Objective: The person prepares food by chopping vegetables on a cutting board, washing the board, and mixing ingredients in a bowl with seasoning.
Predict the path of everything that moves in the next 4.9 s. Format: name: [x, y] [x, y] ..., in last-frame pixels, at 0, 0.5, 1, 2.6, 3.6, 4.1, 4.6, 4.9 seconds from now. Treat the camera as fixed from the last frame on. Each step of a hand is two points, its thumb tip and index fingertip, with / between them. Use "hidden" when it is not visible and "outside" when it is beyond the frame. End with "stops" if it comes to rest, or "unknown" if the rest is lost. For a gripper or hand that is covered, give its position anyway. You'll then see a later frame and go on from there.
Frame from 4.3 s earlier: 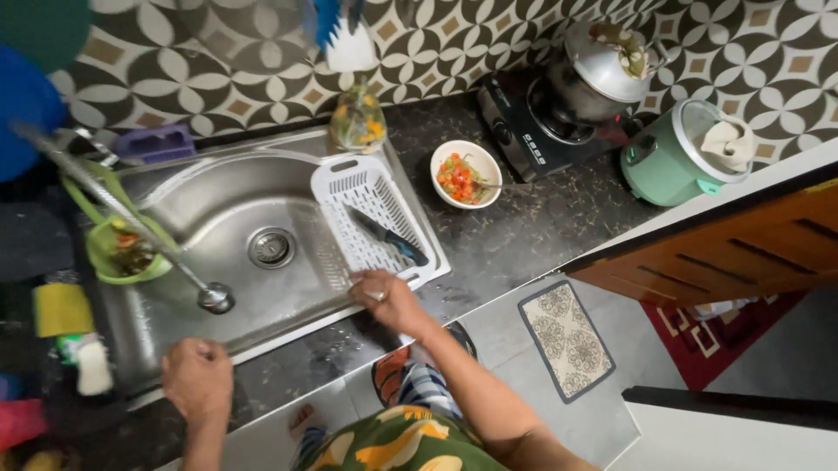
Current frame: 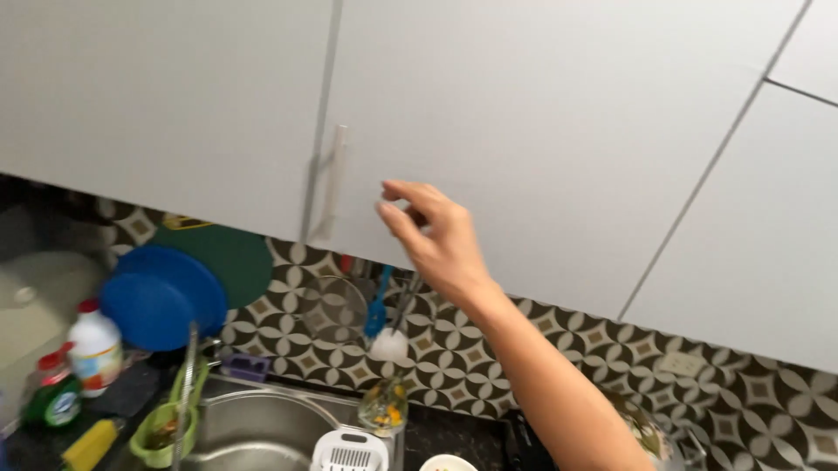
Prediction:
light gray cabinet door: [524, 144] [526, 125] [563, 122] outside outside outside outside [750, 330]
translucent seasoning container: hidden hidden hidden outside [433, 152] [524, 219] [467, 192] [321, 285]
round green lid: hidden hidden hidden hidden [444, 101] [535, 182] [474, 154] [312, 245]
right hand: [386, 206]/[385, 187] [319, 189]/[331, 199] [331, 409]/[356, 439] unknown

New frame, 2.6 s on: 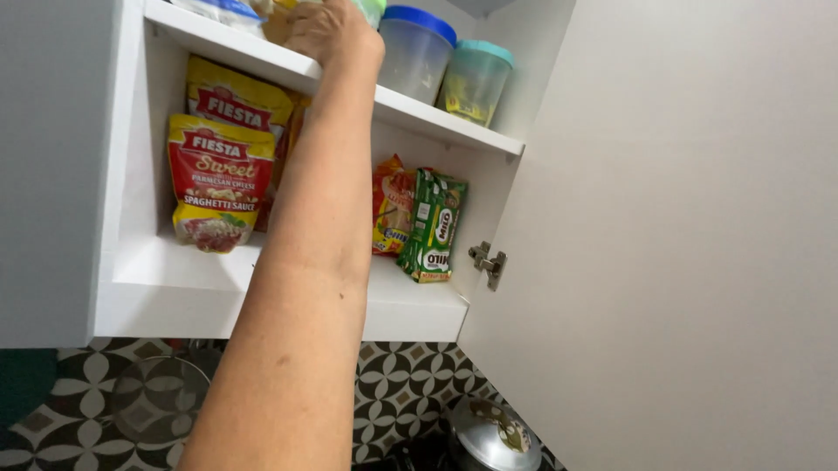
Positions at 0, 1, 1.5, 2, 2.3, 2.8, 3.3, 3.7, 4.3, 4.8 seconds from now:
light gray cabinet door: [681, 242] [681, 242] [681, 242] [606, 300] [548, 346] [319, 361] [340, 407] hidden hidden hidden
translucent seasoning container: [367, 16] [200, 221] [351, 268] [286, 244] [41, 420] outside outside outside outside outside
round green lid: hidden [206, 143] [357, 218] [287, 193] [42, 320] outside outside outside outside outside
left hand: [365, 53]/outside [290, 249]/[76, 151] [383, 298]/[324, 235] [328, 265]/[250, 209] [135, 434]/outside outside outside outside outside outside

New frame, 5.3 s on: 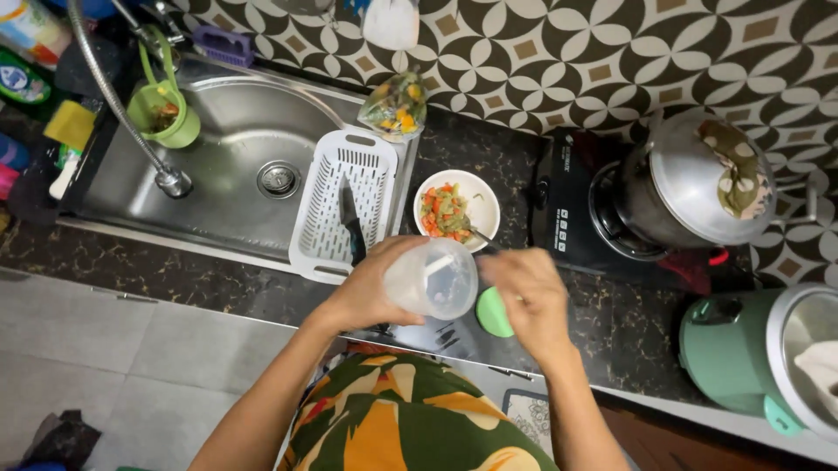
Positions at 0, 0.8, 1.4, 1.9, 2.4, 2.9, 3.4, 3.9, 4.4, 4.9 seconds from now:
translucent seasoning container: [429, 279] [421, 291] [422, 291] [396, 276] [350, 289] [332, 292] [342, 288] [363, 304] [369, 308] [362, 303]
small white plastic spoon: [436, 266] [430, 296] [436, 306] [448, 287] [476, 222] [480, 210] [476, 219] [363, 327] [372, 322] [380, 317]
left hand: [420, 330]/[428, 242] [420, 321]/[407, 246] [410, 318]/[410, 252] [398, 317]/[371, 244] [368, 332]/[324, 260] [354, 336]/[304, 265] [361, 331]/[314, 259] [371, 332]/[333, 271] [378, 328]/[348, 276] [371, 326]/[335, 270]
right hand: [485, 275]/[480, 265] [451, 309]/[447, 306] [450, 308]/[442, 309] [480, 297]/[476, 296] [498, 235]/[493, 233] [501, 224]/[496, 221] [493, 233]/[489, 233] [385, 330]/[383, 339] [368, 326]/[374, 338] [406, 313]/[405, 320]

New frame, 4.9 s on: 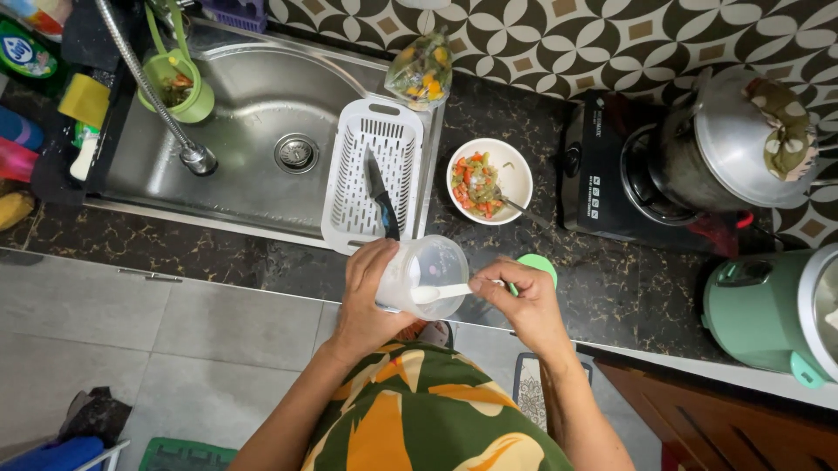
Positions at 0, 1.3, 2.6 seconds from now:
translucent seasoning container: [422, 277] [386, 274] [426, 285]
round green lid: [534, 275] [534, 275] [494, 279]
small white plastic spoon: [445, 290] [402, 270] [436, 279]
metal spoon: [511, 203] [517, 190] [489, 216]
left hand: [428, 300]/[396, 245] [400, 312]/[354, 249] [424, 340]/[409, 254]
right hand: [472, 285]/[471, 293] [544, 227]/[530, 206] [475, 311]/[499, 246]

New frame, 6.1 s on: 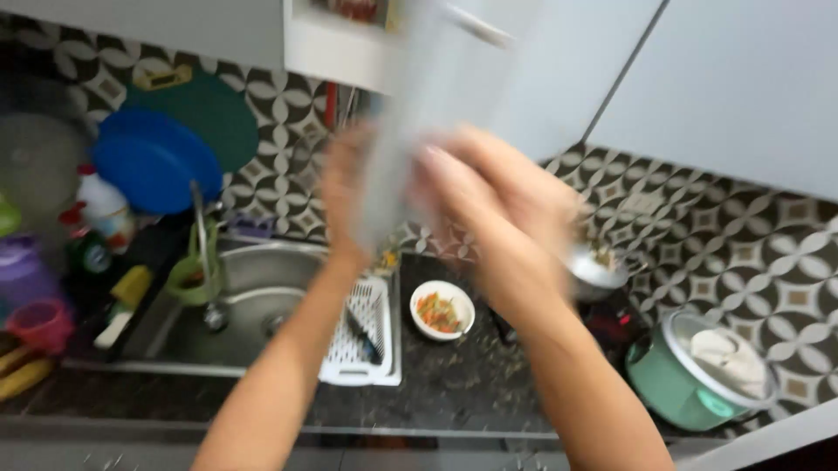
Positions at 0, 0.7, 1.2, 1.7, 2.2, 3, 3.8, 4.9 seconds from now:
metal spoon: hidden [452, 317] [459, 294] [452, 311] [443, 308] [447, 332] [441, 335] [438, 329]
white bowl of chopped vegetables: [443, 310] [443, 310] [443, 310] [438, 314] [435, 335] stops
left hand: [368, 151]/[371, 126] [340, 141]/[318, 129] [379, 244]/[373, 240] [427, 307]/[411, 303] [417, 325]/[407, 319] [409, 326]/[399, 322] stops
right hand: [441, 165]/[422, 159] [456, 325]/[466, 323] [473, 305]/[471, 301] [473, 314]/[467, 312] [462, 312]/[451, 312] [468, 347]/[456, 337] [467, 349]/[448, 338] [454, 334]/[439, 332]

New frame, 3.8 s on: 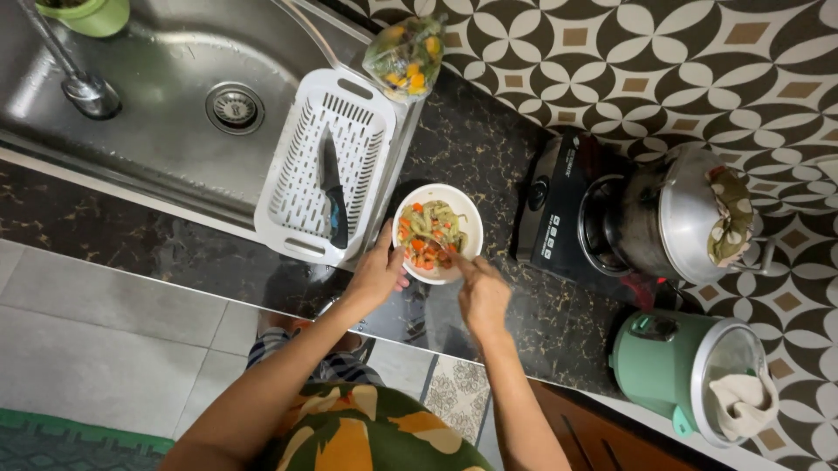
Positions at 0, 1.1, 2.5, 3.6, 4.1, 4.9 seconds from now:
left hand: [402, 249]/[391, 223] [401, 247]/[390, 223] [398, 248]/[388, 225] [397, 250]/[387, 226] [408, 261]/[389, 241] [406, 263]/[383, 241]
right hand: [466, 285]/[450, 260] [459, 270]/[440, 256] [455, 272]/[445, 264] [455, 271]/[447, 262] [453, 283]/[445, 269] [455, 273]/[449, 261]

